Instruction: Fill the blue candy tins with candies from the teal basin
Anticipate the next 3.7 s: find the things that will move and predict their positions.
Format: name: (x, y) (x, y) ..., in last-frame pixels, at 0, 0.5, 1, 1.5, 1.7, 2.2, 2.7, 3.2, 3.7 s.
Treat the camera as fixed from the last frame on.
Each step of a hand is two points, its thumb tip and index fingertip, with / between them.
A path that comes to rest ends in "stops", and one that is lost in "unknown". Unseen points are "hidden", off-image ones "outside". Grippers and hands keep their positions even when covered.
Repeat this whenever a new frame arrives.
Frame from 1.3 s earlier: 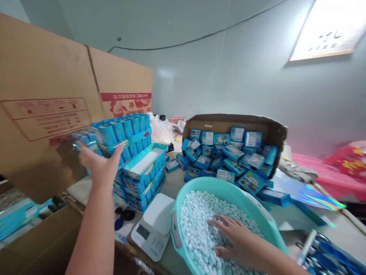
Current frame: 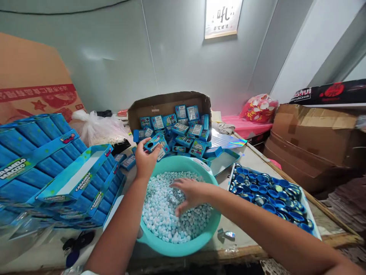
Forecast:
blue candy tin: (154, 145) (155, 162) (150, 172) (159, 171) (159, 169) (159, 170) (158, 169) (163, 183) (164, 183)
handful of blue-white candies: hidden hidden hidden hidden hidden hidden (162, 194) (169, 189) (162, 168)
left hand: (162, 145)/(151, 139) (159, 157)/(154, 151) (151, 169)/(146, 162) (162, 173)/(160, 161) (162, 174)/(160, 163) (162, 175)/(162, 162) (162, 176)/(162, 170) (164, 192)/(165, 186) (166, 194)/(167, 185)
right hand: (177, 219)/(168, 188) (173, 202)/(158, 182) unknown

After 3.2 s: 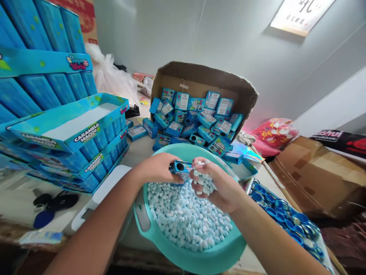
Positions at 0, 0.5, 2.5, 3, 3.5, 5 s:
handful of blue-white candies: (204, 182) (198, 152) (196, 149) (198, 149) (198, 149) (194, 148)
right hand: (195, 164)/(197, 165) (193, 137)/(196, 140) (198, 137)/(196, 143) (199, 135)/(198, 144) (198, 136)/(197, 144) (195, 135)/(195, 144)

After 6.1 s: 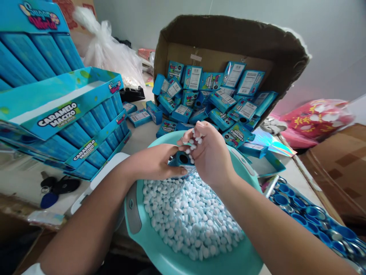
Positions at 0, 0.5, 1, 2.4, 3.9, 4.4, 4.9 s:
blue candy tin: (182, 161) (182, 161) (182, 160) (178, 162) (173, 126) (180, 137) (181, 140)
left hand: (189, 172)/(193, 155) (189, 171)/(193, 152) (189, 170)/(192, 150) (187, 178)/(188, 158) (178, 130)/(176, 123) (186, 142)/(182, 131) (185, 152)/(185, 137)
right hand: (196, 122)/(198, 136) (196, 123)/(198, 145) (203, 112)/(185, 135) (224, 101)/(182, 114) (185, 158)/(187, 157) (161, 214)/(167, 167) (172, 172)/(179, 176)

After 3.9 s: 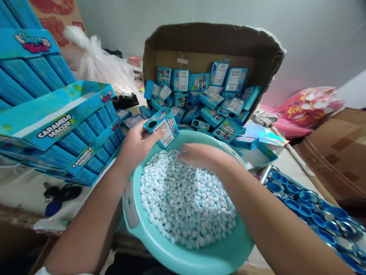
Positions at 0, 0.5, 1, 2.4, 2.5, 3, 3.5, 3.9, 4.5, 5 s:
blue candy tin: (162, 128) (169, 137) (171, 140) (177, 162) (177, 162) (177, 161) (173, 141) (174, 147) (167, 145) (165, 139)
left hand: (166, 130)/(165, 124) (175, 141)/(172, 131) (175, 150)/(175, 137) (182, 170)/(185, 151) (182, 170)/(185, 150) (180, 166)/(181, 156) (177, 151)/(178, 138) (176, 153)/(179, 146) (176, 150)/(179, 139) (170, 137)/(167, 132)
right hand: (177, 156)/(180, 156) (158, 210)/(163, 167) (162, 168)/(170, 172) (174, 119)/(181, 139) (175, 118)/(182, 140) (171, 124)/(165, 147) (186, 133)/(184, 136) (186, 141)/(186, 150) (172, 139)/(168, 141) (170, 205)/(177, 179)

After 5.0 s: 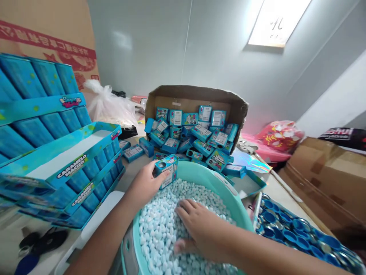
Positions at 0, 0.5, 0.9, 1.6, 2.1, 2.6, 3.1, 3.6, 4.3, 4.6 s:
blue candy tin: (166, 170) (169, 170) (174, 180) (175, 181) (172, 179) (170, 171) (171, 170) (168, 172) (104, 205) (107, 207)
handful of blue-white candies: hidden hidden (184, 156) (174, 167) hidden hidden hidden hidden hidden hidden
left hand: (171, 169)/(167, 164) (170, 172)/(167, 165) (174, 187)/(175, 182) (178, 188)/(178, 176) (177, 183)/(175, 171) (175, 174)/(172, 166) (174, 174)/(171, 164) (172, 176)/(169, 166) (110, 214)/(89, 198) outside
right hand: (173, 245)/(177, 213) (176, 215)/(182, 221) (182, 140)/(184, 151) (178, 150)/(175, 160) (182, 141)/(171, 162) (178, 155)/(174, 159) (176, 159)/(175, 164) (168, 169)/(163, 165) (164, 207)/(160, 200) (170, 220)/(165, 210)

